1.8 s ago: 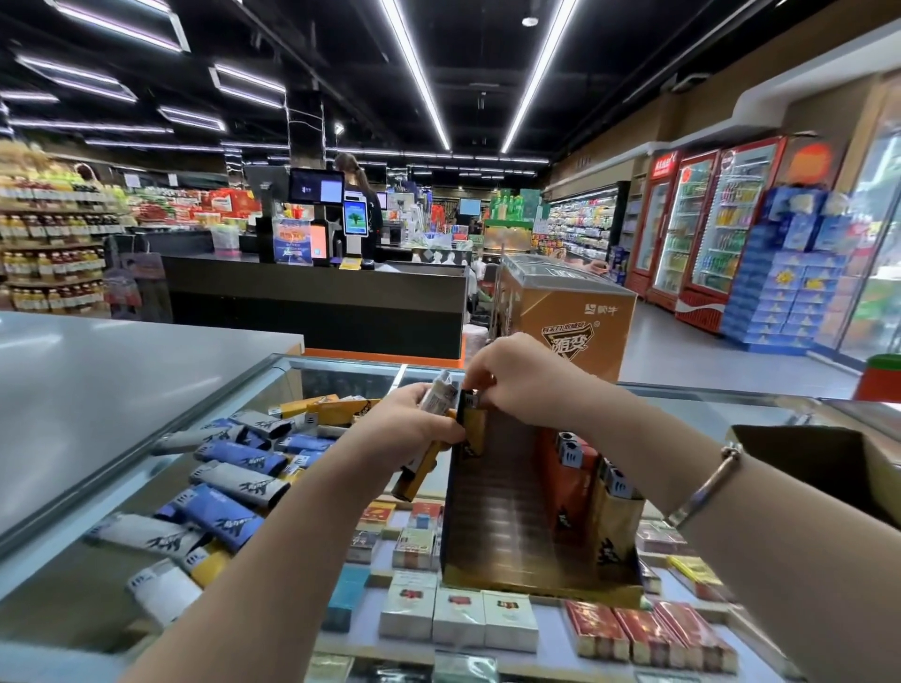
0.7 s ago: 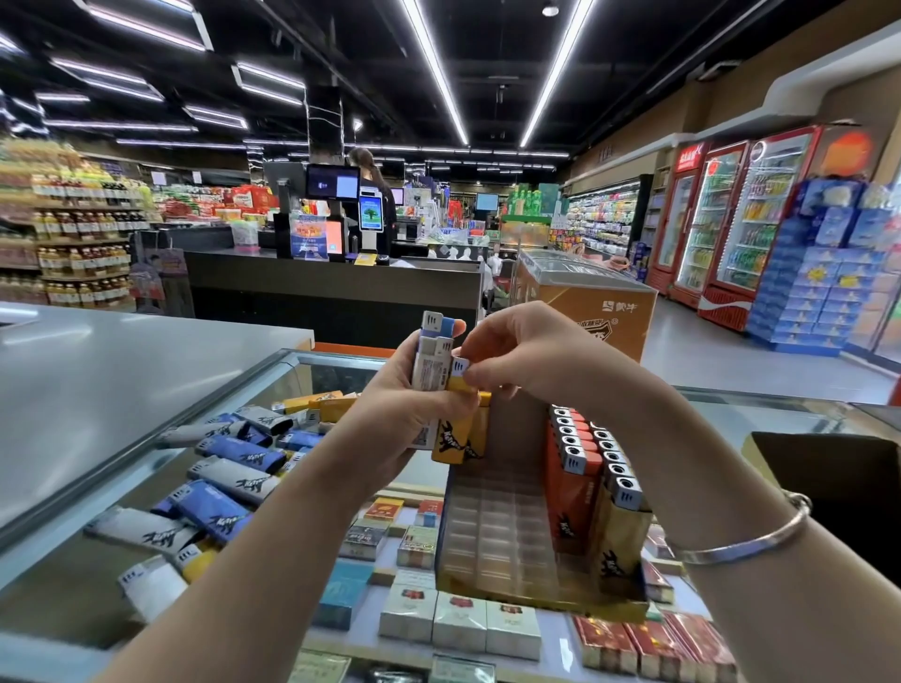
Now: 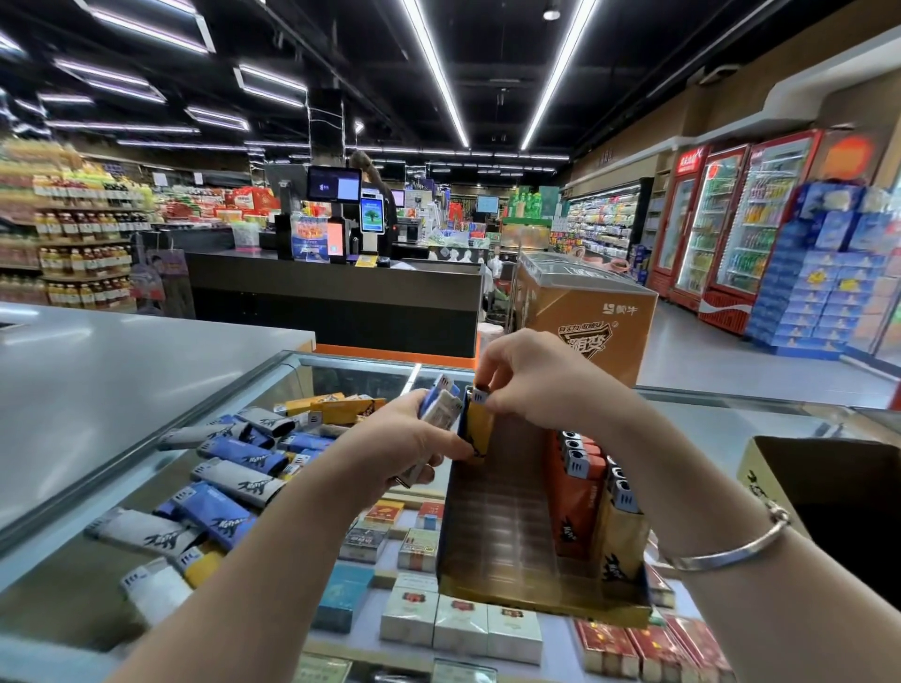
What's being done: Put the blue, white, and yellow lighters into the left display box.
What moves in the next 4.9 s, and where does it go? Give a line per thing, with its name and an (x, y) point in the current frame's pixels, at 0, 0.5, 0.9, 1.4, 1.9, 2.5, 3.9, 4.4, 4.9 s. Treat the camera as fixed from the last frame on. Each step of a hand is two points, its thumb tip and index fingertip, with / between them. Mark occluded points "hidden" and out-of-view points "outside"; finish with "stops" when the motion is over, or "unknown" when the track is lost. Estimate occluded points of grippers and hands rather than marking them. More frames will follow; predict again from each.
yellow lighter: (477, 421) (477, 440) (476, 432) stops
white lighter: (438, 420) (440, 419) (439, 415) (449, 387) (475, 409) (506, 426) (503, 436) stops
blue lighter: (432, 397) (434, 401) (434, 395) (437, 362) (455, 371) (448, 403) (460, 379) (519, 396) (533, 433)
left hand: (475, 451)/(463, 409) (469, 454)/(468, 418) (475, 440)/(468, 410) (502, 400)/(470, 366) (527, 420)/(487, 342) (472, 439)/(468, 434) (471, 392)/(473, 397) (477, 426)/(450, 381) (474, 423)/(476, 393)
right hand: (482, 400)/(471, 392) (492, 408)/(477, 415) (526, 390)/(465, 397) (442, 364)/(462, 367) (485, 366)/(481, 357) (518, 392)/(484, 393) (474, 381)/(463, 355) (516, 358)/(524, 352) (533, 391)/(524, 388)

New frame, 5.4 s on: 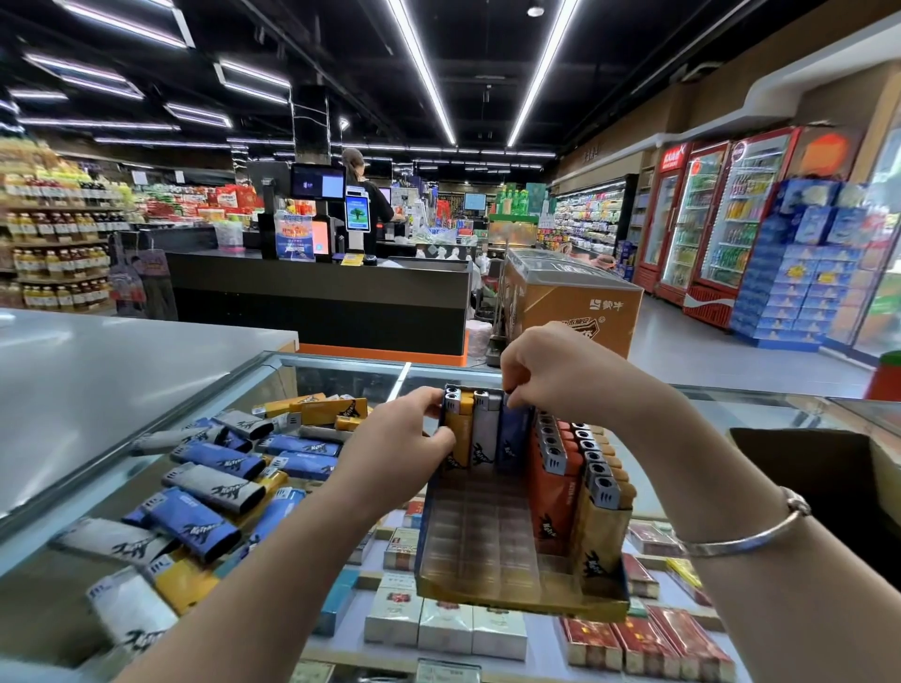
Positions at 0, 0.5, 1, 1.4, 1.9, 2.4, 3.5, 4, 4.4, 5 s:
white lighter: (131, 608) (131, 608) (131, 608) (131, 608) hidden hidden hidden hidden (246, 537) (417, 379)
yellow lighter: (179, 580) (179, 580) (179, 580) (179, 580) hidden hidden hidden (127, 481) (198, 531) (369, 390)
left hand: (453, 425)/(457, 396) (453, 424)/(455, 394) (463, 412)/(451, 359) (420, 468)/(421, 410) (262, 558)/(212, 478) (206, 583)/(151, 518) (185, 504)/(136, 477) (145, 524)/(105, 495) (231, 582)/(220, 519) (409, 428)/(391, 396)
right hand: (505, 401)/(508, 398) (528, 386)/(505, 399) (546, 405)/(531, 396) (544, 411)/(527, 406) (546, 411)/(530, 410) (545, 404)/(528, 406) stops

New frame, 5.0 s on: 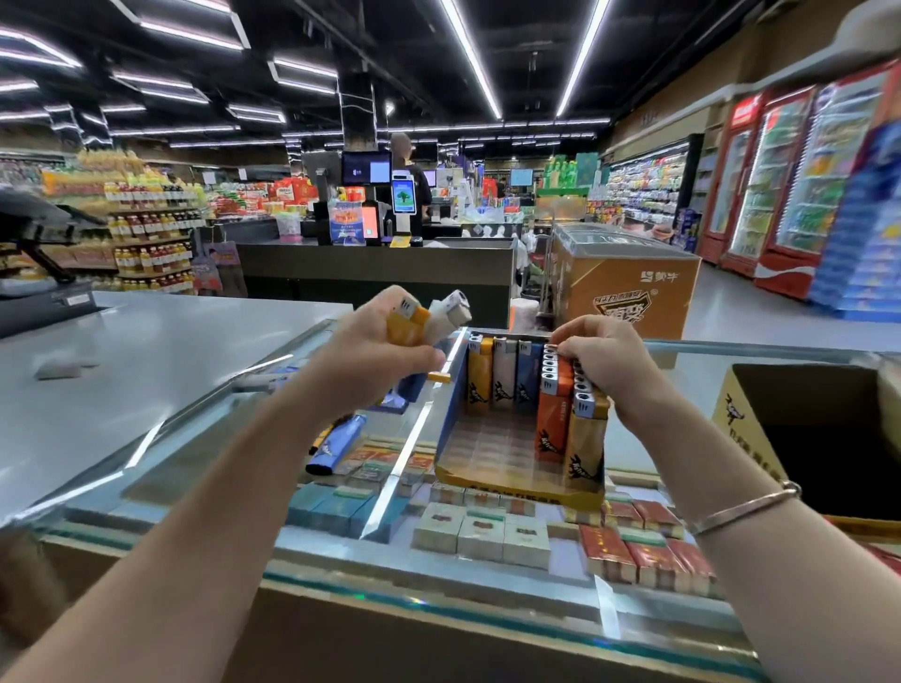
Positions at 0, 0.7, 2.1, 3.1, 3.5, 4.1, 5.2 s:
blue lighter: hidden hidden (519, 378) (500, 368) stops
white lighter: (445, 315) (510, 322) (474, 341) (505, 321) (507, 354) (498, 378) hidden
yellow lighter: (407, 323) (475, 331) (451, 345) (462, 334) (452, 348) (455, 350) (480, 348)
left hand: (440, 356)/(425, 332) (523, 360)/(498, 330) (481, 371)/(470, 356) (507, 348)/(475, 316) (475, 372)/(466, 370) (480, 370)/(466, 373) (530, 362)/(517, 331)
right hand: (561, 343)/(547, 344) (505, 348)/(497, 317) (526, 346)/(516, 354) (526, 318)/(515, 297) (524, 326)/(503, 319) (507, 343)/(482, 343) (477, 347)/(476, 333)

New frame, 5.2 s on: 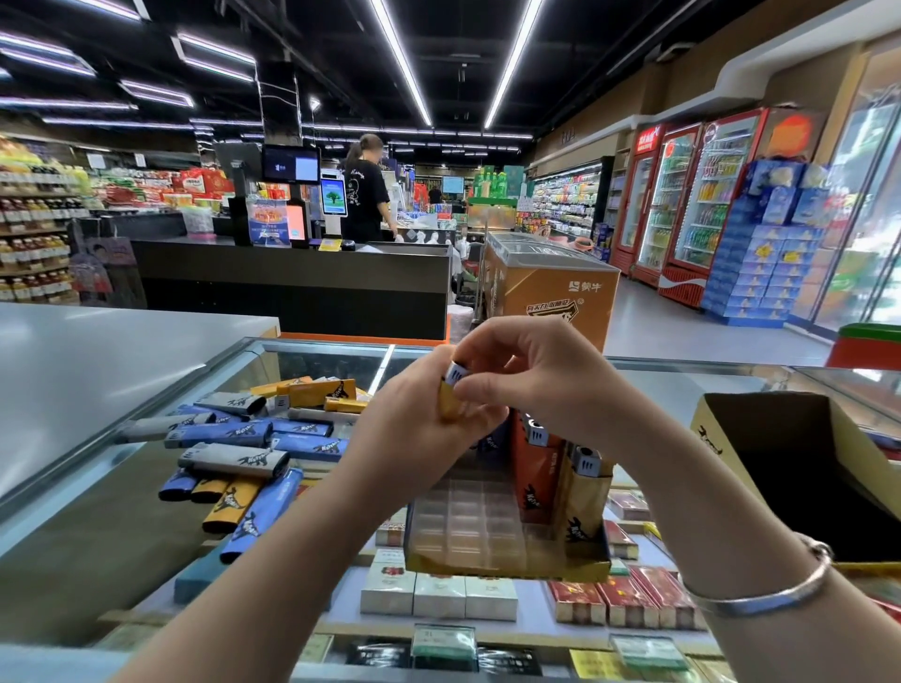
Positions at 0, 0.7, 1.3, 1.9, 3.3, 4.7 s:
yellow lighter: (452, 391) (455, 403) (439, 423) stops
white lighter: hidden (408, 413) (407, 412) (418, 364) (480, 393) (470, 428)
left hand: (509, 405)/(492, 368) (442, 442)/(439, 395) (437, 444)/(437, 398) (432, 402)/(440, 320) (445, 440)/(428, 360) (434, 454)/(437, 361)
right hand: (448, 390)/(446, 372) (468, 376)/(459, 363) (457, 386)/(420, 385) (459, 362)/(448, 359) (480, 364)/(480, 344) (495, 371)/(481, 370)

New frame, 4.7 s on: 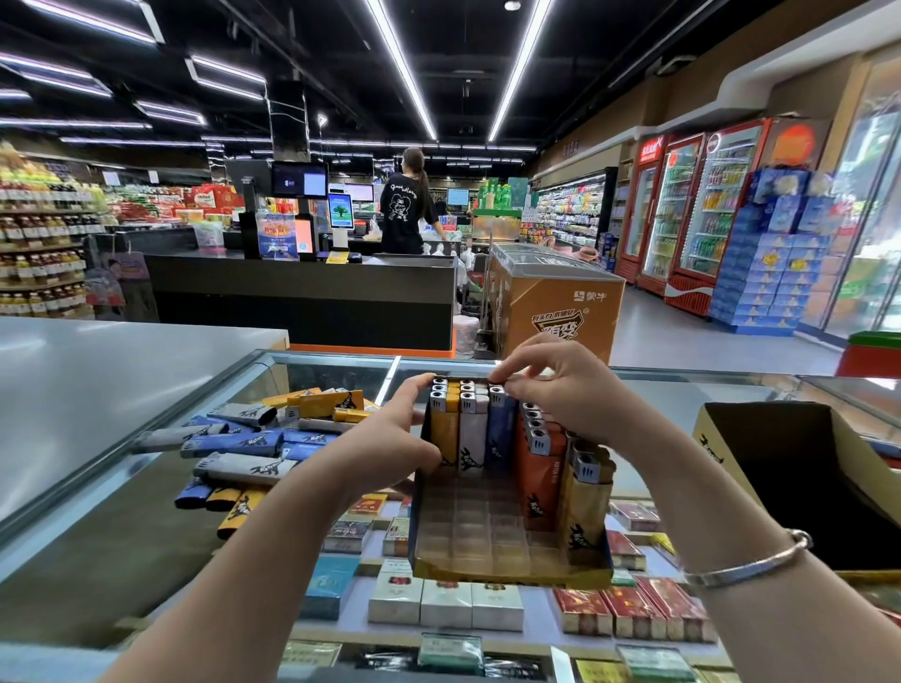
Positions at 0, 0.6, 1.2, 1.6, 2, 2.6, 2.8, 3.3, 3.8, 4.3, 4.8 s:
yellow lighter: hidden (380, 420) (392, 420) (405, 423) (400, 368) (455, 390) (468, 384) (467, 423) (447, 432) (442, 440) (443, 440)
white lighter: hidden hidden hidden hidden hidden hidden hidden (350, 461) (349, 469) (349, 470) (361, 410)
yellow lighter: hidden hidden hidden hidden (375, 412) (383, 395) (386, 388) (394, 372) (404, 410) (403, 414) (355, 338)
left hand: (440, 463)/(442, 372) (344, 417)/(332, 365) (366, 430)/(380, 393) (371, 421)/(382, 424) (368, 411)/(367, 402) (424, 410)/(447, 378) (430, 410)/(458, 366) (436, 387)/(428, 371) (442, 443)/(446, 399) (444, 448)/(446, 402) (403, 324)/(395, 344)
right hand: (499, 382)/(485, 381) (517, 387)/(513, 386) (516, 385)/(514, 383) (518, 388)/(514, 384) (518, 386)/(513, 384) (469, 404)/(442, 369) (482, 398)/(450, 367) (464, 390)/(465, 369) (445, 409)/(435, 394) (457, 409)/(414, 398) (472, 386)/(451, 375)

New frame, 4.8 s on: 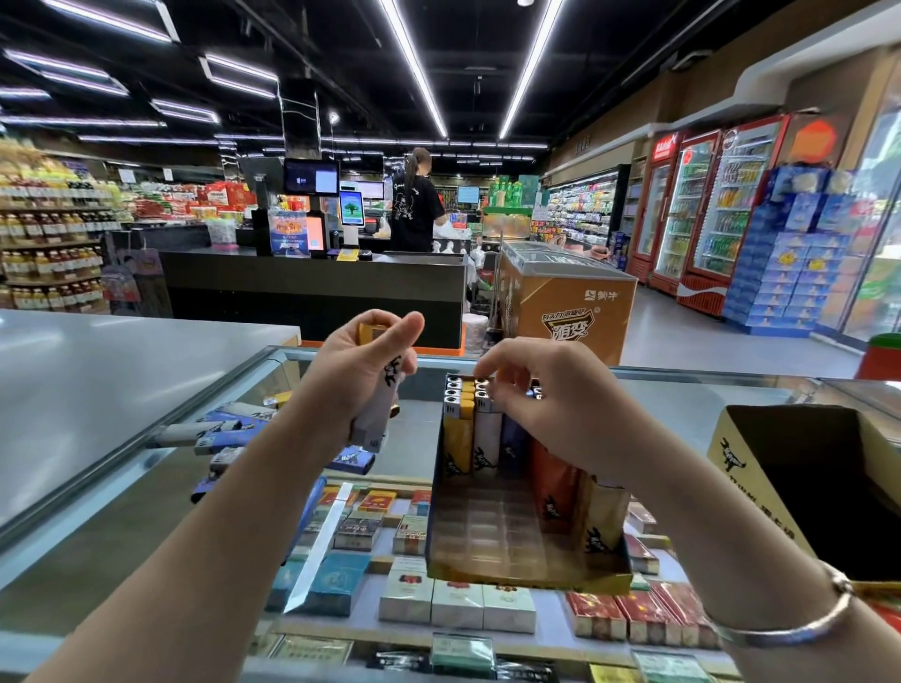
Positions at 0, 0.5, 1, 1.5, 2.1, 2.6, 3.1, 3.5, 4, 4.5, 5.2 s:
white lighter: (376, 408) (413, 401) (486, 340) (504, 421) (489, 443) stops
yellow lighter: (370, 335) (374, 348) (385, 387) (419, 401) (424, 410) (395, 413) (435, 361) (479, 357) (473, 379) (462, 440) (454, 448)
left hand: (419, 322)/(410, 342) (419, 317)/(427, 346) (419, 326)/(421, 348) (465, 448)/(456, 382) (459, 449)/(460, 381) (432, 380)/(442, 372) (439, 348)/(430, 342) (472, 411)/(466, 334) (449, 481)/(464, 393) (446, 491)/(463, 375) (447, 484)/(463, 377)
right hand: (487, 386)/(466, 374) (421, 468)/(410, 407) (502, 346)/(499, 343) (502, 393)/(478, 365) (486, 409)/(466, 400) (493, 411)/(456, 389) (461, 394)/(480, 356) (510, 360)/(505, 354) (497, 364)/(493, 342) (466, 411)/(446, 389) (534, 358)/(512, 358)

